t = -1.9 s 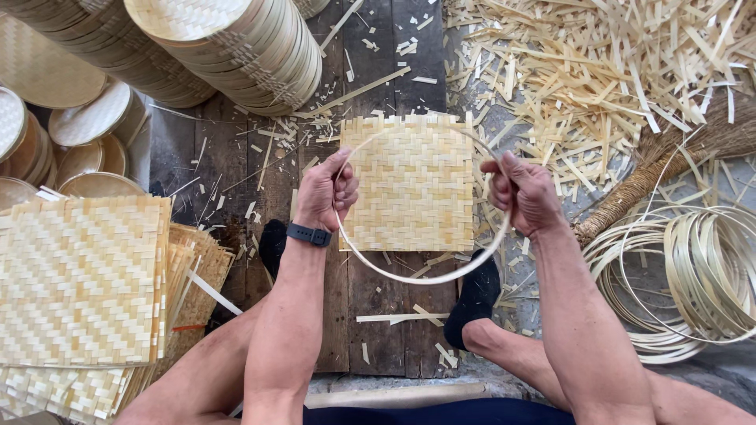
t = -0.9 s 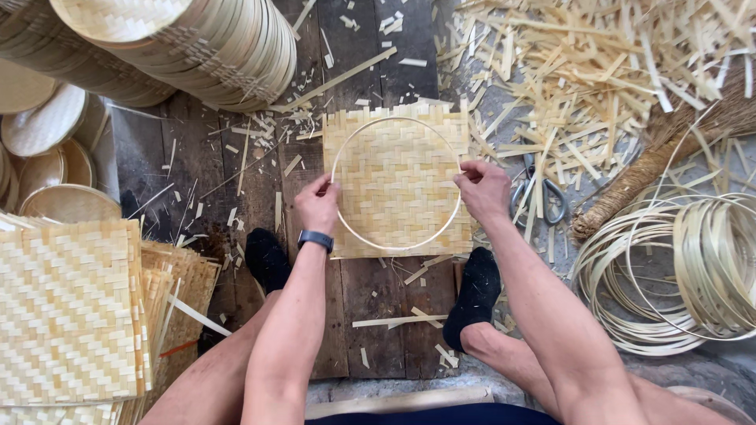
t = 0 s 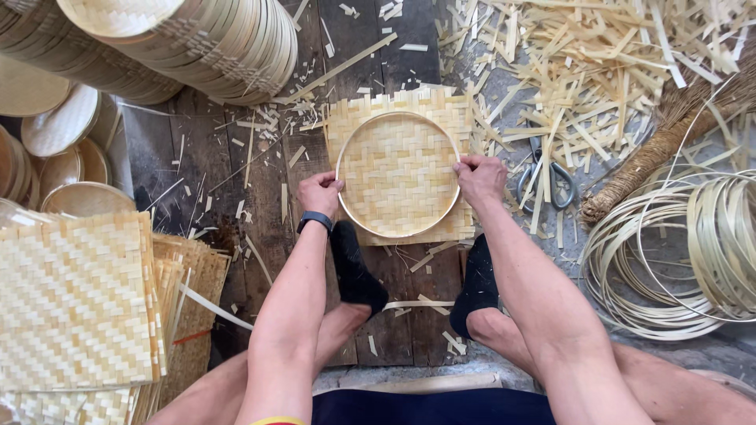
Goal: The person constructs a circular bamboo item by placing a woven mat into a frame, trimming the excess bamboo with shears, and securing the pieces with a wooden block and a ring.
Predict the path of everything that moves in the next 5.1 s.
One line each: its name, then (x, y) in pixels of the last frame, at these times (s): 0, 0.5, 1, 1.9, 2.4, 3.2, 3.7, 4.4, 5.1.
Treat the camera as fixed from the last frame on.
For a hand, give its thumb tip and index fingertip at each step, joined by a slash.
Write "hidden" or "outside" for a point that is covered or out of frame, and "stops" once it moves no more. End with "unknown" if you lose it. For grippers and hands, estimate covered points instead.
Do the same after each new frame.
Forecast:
thin bamboo hoop: (398, 175) (399, 178) (398, 178) (404, 176) (402, 173) (396, 177) (394, 190) (398, 183) (387, 206)
woven bamboo mat: (400, 168) (400, 168) (400, 168) (404, 170) (403, 169) (396, 177) (395, 191) (398, 184) (389, 206)
left hand: (339, 182)/(334, 174) (343, 186)/(337, 178) (341, 188)/(336, 179) (399, 119)/(399, 106) (394, 116)/(394, 112) (397, 120)/(396, 122) (394, 125)/(390, 135) (388, 143)/(371, 141) (365, 250)/(376, 238)
right hand: (457, 164)/(463, 158) (456, 168)/(462, 164) (456, 171)/(462, 165) (378, 238)/(378, 191) (366, 230)/(368, 197) (403, 124)/(404, 109) (410, 125)/(419, 140) (440, 95)/(435, 107) (514, 201)/(543, 184)

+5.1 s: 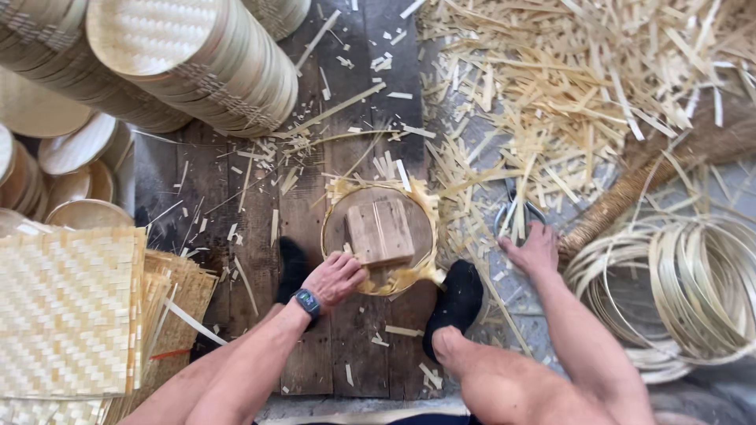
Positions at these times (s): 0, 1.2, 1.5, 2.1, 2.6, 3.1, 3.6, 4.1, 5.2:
thin bamboo hoop: (378, 240) (384, 230) (397, 232) (399, 231) (395, 233) (396, 235) (391, 235) stops
woven bamboo mat: (380, 240) (384, 230) (397, 232) (399, 231) (395, 233) (396, 235) (391, 235) stops
round wooden mold with block base: (379, 234) (385, 227) (397, 230) (399, 230) (396, 232) (396, 234) stops
metal shears: (516, 213) (505, 246) (473, 226) (465, 220) (465, 214) (455, 215) stops
left hand: (355, 282)/(365, 271) (413, 246)/(378, 192) (428, 249)/(389, 194) (421, 260)/(399, 193) (411, 267)/(404, 195) (405, 276)/(414, 203) (390, 277)/(421, 211) (417, 259)/(380, 200) (403, 271)/(393, 200)
right hand: (505, 239)/(533, 224) (489, 268)/(501, 268) (473, 240)/(499, 221) (473, 222)/(492, 215) (468, 226)/(494, 206) (469, 223)/(483, 215) (471, 221)/(484, 212) (464, 229)/(485, 208) (452, 227)/(477, 212)

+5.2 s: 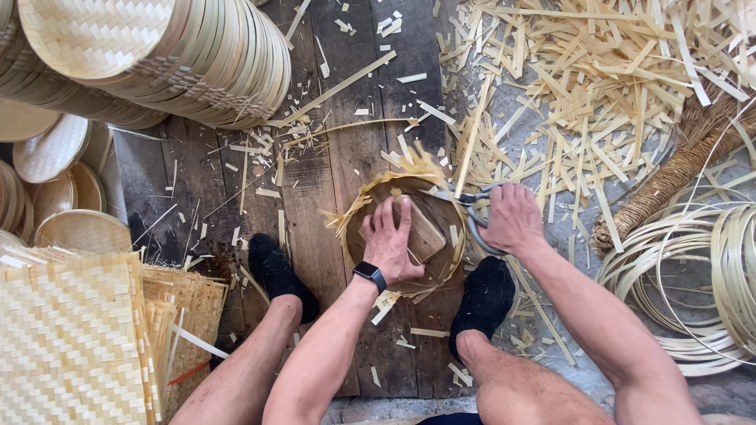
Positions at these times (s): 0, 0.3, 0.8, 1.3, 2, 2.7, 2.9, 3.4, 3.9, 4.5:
metal shears: (469, 202) (485, 202) (484, 199) (476, 191) (480, 196) (478, 201) (478, 202) (478, 198) (483, 199) (466, 197)
left hand: (419, 271)/(405, 197) (436, 265)/(388, 197) (433, 251)/(404, 193) (422, 266)/(425, 203) (442, 251)/(408, 196) (423, 275)/(427, 211) (420, 277)/(429, 213) (428, 259)/(384, 196) (417, 275)/(405, 198) (430, 254)/(392, 198)
right hand: (471, 218)/(500, 199) (502, 206)/(515, 201) (495, 206)/(516, 199) (480, 203)/(502, 194) (495, 198)/(509, 197) (482, 201)/(496, 184) (487, 212)/(501, 195) (490, 204)/(501, 204) (494, 201)/(509, 200) (475, 214)/(498, 193)

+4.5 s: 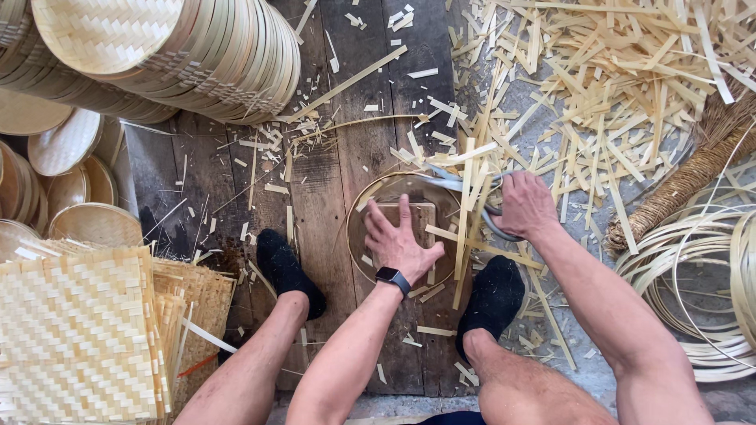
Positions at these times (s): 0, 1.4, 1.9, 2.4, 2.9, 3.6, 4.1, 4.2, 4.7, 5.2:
thin bamboo hoop: (405, 231) (408, 214) (417, 232) (427, 237) (427, 241) (422, 248) (423, 222) (422, 222) (419, 218) (416, 192)
round wooden mold with block base: (403, 234) (409, 214) (419, 231) (424, 240) (425, 245) (422, 250) (422, 221) (421, 221) (419, 218) (431, 192)
metal shears: (478, 191) (560, 253) (592, 141) (560, 179) stops
left hand: (441, 248)/(403, 191) (433, 211)/(390, 185) (421, 222)/(384, 209) (422, 181)/(413, 176) (433, 183)/(424, 181) (374, 223)/(372, 220) (382, 255)/(389, 253) (385, 255)/(391, 254) (400, 262)/(404, 264) (395, 234)/(381, 211)
right hand: (488, 209)/(511, 189) (556, 279)/(581, 279) (583, 165)/(605, 176) (494, 231)/(498, 233) (471, 217)/(473, 219) (479, 242)/(477, 243) (472, 246)/(466, 250) (469, 246)/(465, 250) (466, 248)/(464, 248) (416, 235)/(466, 176)

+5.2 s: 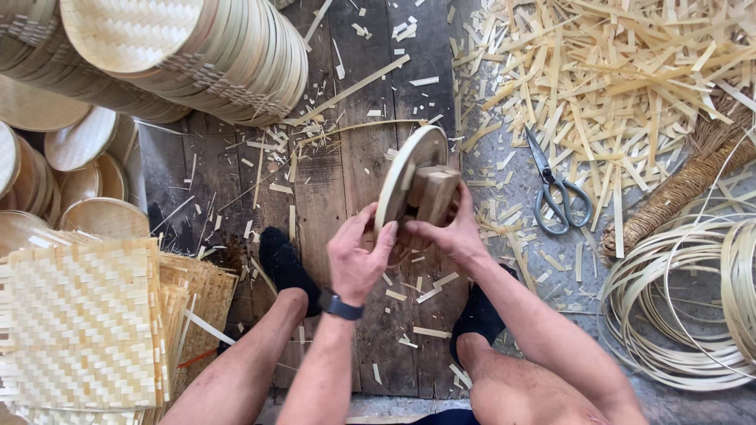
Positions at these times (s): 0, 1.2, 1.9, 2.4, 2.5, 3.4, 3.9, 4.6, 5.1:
thin bamboo hoop: (410, 189) (437, 200) (366, 196) (404, 201) (406, 202) outside outside (131, 6) (131, 6)
woven bamboo mat: hidden (433, 211) (366, 196) (404, 201) (406, 202) outside outside (130, 9) (130, 9)
round wooden mold with block base: (425, 191) (455, 224) (438, 210) (429, 206) (426, 205) (411, 198) stops
woven bamboo mat: (77, 325) (77, 325) (77, 325) (77, 325) (77, 325) (77, 325) (77, 325) (77, 325) (102, 331)
left hand: (388, 228)/(375, 207) (401, 221)/(400, 187) (294, 163)/(303, 162) (438, 213)/(422, 190) (464, 249)/(457, 219) (159, 52)/(171, 35) (167, 63)/(177, 42) (187, 92)/(137, 40) (176, 341)/(151, 343)
right hand: (409, 230)/(459, 176) (476, 211)/(448, 213) (460, 234)/(446, 232) (467, 255)/(473, 259) (468, 257)/(472, 259) (469, 249)/(473, 250) stops

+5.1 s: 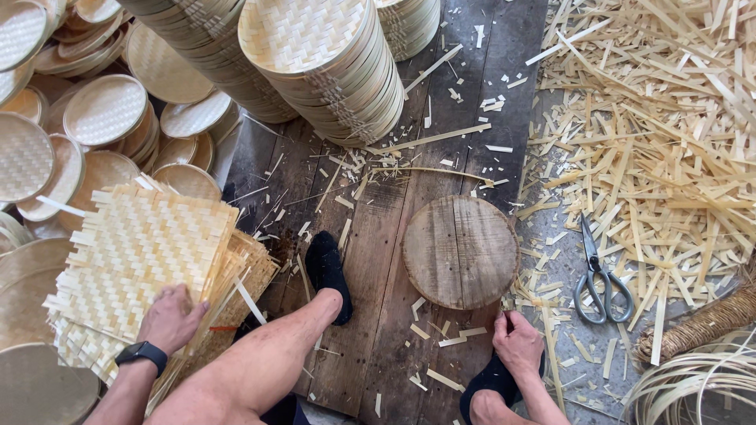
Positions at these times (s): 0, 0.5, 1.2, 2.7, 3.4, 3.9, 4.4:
woven bamboo mat: (148, 272) (152, 250) (140, 238) (463, 251) (441, 237) (476, 238) (476, 238)
thin bamboo hoop: hidden hidden hidden hidden hidden outside (586, 225)
left hand: (204, 305)/(181, 299) (207, 257)/(205, 247) (155, 262)/(160, 257) (407, 246)/(400, 241) (401, 235)/(389, 222) (464, 223)/(453, 203) (460, 197)/(483, 202)
right hand: (500, 314)/(503, 317) (500, 312)/(504, 316) (499, 313)/(502, 318) (518, 282)/(522, 282) outside outside (735, 272)/(685, 265)

